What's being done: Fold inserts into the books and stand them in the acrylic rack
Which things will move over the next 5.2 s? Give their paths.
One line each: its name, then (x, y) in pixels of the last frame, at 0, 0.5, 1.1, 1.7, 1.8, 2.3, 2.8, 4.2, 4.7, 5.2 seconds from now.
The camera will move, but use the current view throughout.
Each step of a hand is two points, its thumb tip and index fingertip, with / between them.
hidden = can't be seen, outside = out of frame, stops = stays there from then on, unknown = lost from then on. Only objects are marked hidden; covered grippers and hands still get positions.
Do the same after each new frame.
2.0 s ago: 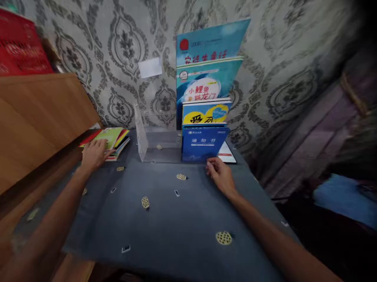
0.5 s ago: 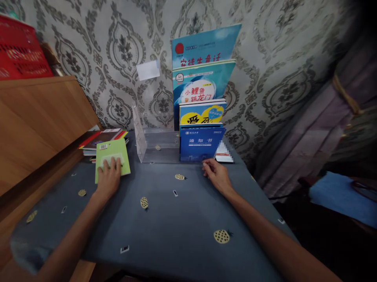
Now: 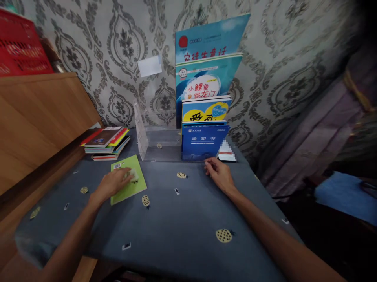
light green paperback with a girl on the front cover: (127, 179) (130, 185) (167, 205) (187, 207) (187, 208) (188, 207) (177, 202) (171, 187) (168, 190) (167, 190)
left hand: (131, 175)/(130, 171) (127, 168)/(126, 163) (163, 180)/(166, 172) (181, 181)/(183, 169) (179, 181)/(180, 169) (186, 187)/(188, 181) (203, 224)/(199, 221) (192, 194)/(190, 189) (182, 176)/(183, 170) (176, 171)/(180, 167)
right hand: (204, 163)/(204, 163) (202, 165)/(199, 166) (184, 181)/(181, 181) (187, 187)/(183, 175) (190, 187)/(185, 175) (202, 179)/(196, 174) (202, 181)/(202, 183) (204, 176)/(196, 175) (197, 184)/(192, 186) (199, 193)/(196, 198)

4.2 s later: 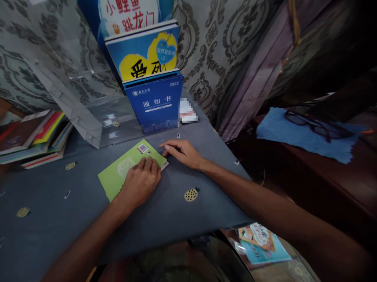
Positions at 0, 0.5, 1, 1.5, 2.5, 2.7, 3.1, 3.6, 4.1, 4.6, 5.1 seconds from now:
light green paperback with a girl on the front cover: (133, 170) (132, 174) (132, 174) (131, 177) (133, 167) stops
left hand: (158, 169)/(156, 163) (145, 152)/(147, 145) (138, 150)/(142, 143) (112, 169)/(118, 159) (117, 162)/(115, 154) (118, 158)/(114, 153) (117, 155)/(114, 152) (122, 160)/(120, 160) (149, 189)/(147, 175) (146, 186)/(147, 176) (145, 187)/(148, 177)
right hand: (165, 146)/(158, 148) (160, 158)/(156, 160) (163, 167)/(162, 172) (153, 177)/(151, 173) (144, 150)/(133, 150) (143, 149)/(133, 149) (144, 153)/(134, 152) (154, 182)/(144, 186) (155, 174)/(144, 174) (156, 171)/(146, 170) (156, 175)/(147, 177)

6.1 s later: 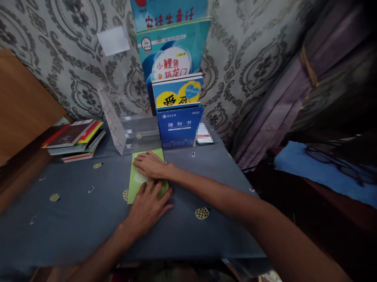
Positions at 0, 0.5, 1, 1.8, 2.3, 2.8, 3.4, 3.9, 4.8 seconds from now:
light green paperback with a girl on the front cover: (147, 174) (137, 178) (139, 180) (141, 179) (141, 176) (140, 180) (139, 180) (139, 178) (138, 184)
left hand: (170, 203)/(171, 188) (150, 202)/(147, 202) (157, 185)/(153, 174) (158, 183)/(155, 176) (156, 176)/(157, 167) (150, 166)/(153, 157) (125, 166)/(127, 163) (150, 190)/(149, 178) (143, 167)/(135, 168)
right hand: (136, 168)/(135, 166) (145, 170)/(141, 162) (169, 178)/(158, 176) (174, 175)/(166, 174) (173, 182)/(167, 183) (173, 182)/(168, 184) (172, 182)/(166, 181) (172, 182)/(166, 183) (173, 178)/(165, 176)

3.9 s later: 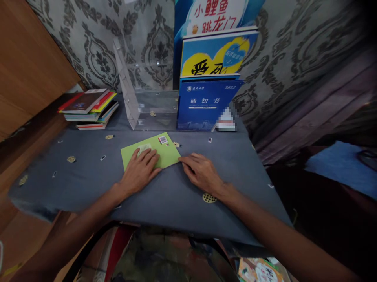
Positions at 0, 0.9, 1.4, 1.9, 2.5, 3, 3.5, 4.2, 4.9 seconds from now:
light green paperback with a girl on the front cover: (150, 154) (149, 159) (172, 162) (171, 165) (171, 165) (172, 168) (175, 158) (175, 152) (176, 153)
left hand: (160, 168)/(159, 156) (156, 144)/(148, 143) (167, 179)/(175, 178) (165, 163)/(168, 154) (157, 153)/(159, 146) (155, 177)/(163, 166) (154, 153)/(163, 146) (169, 142)/(171, 136) (166, 140)/(168, 134)
right hand: (184, 163)/(177, 163) (185, 160)/(178, 156) (197, 143)/(193, 138) (191, 154)/(185, 152) (184, 160)/(179, 152) (192, 167)/(192, 166) (187, 185)/(187, 172) (185, 163)/(186, 155) (186, 141)/(184, 132)

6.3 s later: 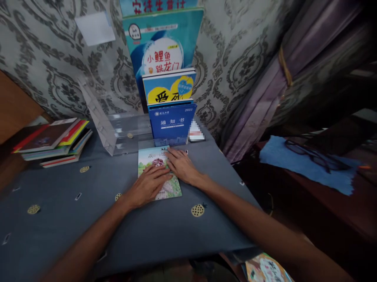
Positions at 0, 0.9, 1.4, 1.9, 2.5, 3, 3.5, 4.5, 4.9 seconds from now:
left hand: (163, 182)/(174, 178) (144, 164)/(146, 155) (139, 160)/(140, 151) (141, 160)/(138, 152) (143, 158)/(142, 154) (142, 158)/(141, 155) (142, 155)/(142, 155) (139, 153)/(143, 154) (138, 152)/(143, 154)
right hand: (168, 161)/(163, 154) (162, 176)/(160, 163) (162, 177)/(160, 162) (163, 176)/(160, 163) (166, 165)/(171, 147) (169, 162)/(168, 159) stops

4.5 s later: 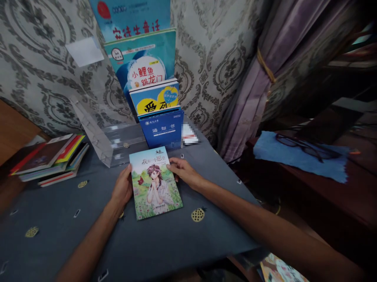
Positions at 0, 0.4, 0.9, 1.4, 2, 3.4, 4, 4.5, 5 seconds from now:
light green paperback with a girl on the front cover: (154, 182) (155, 181) (154, 182) (154, 182) (155, 183) (155, 183) (160, 181) (163, 161) (161, 119)
left hand: (134, 163)/(139, 163) (133, 162)/(139, 163) (133, 162)/(139, 163) (132, 162)/(140, 162) (132, 162)/(139, 161) (135, 162)/(141, 160) (144, 172)/(146, 167) (148, 152)/(149, 149) (143, 118)/(142, 112)
right hand: (163, 166)/(164, 167) (164, 166)/(164, 167) (164, 166)/(163, 167) (163, 167)/(162, 167) (162, 167)/(163, 169) (164, 168)/(163, 168) (167, 162)/(168, 164) (177, 147)/(175, 150) (183, 112)/(175, 110)

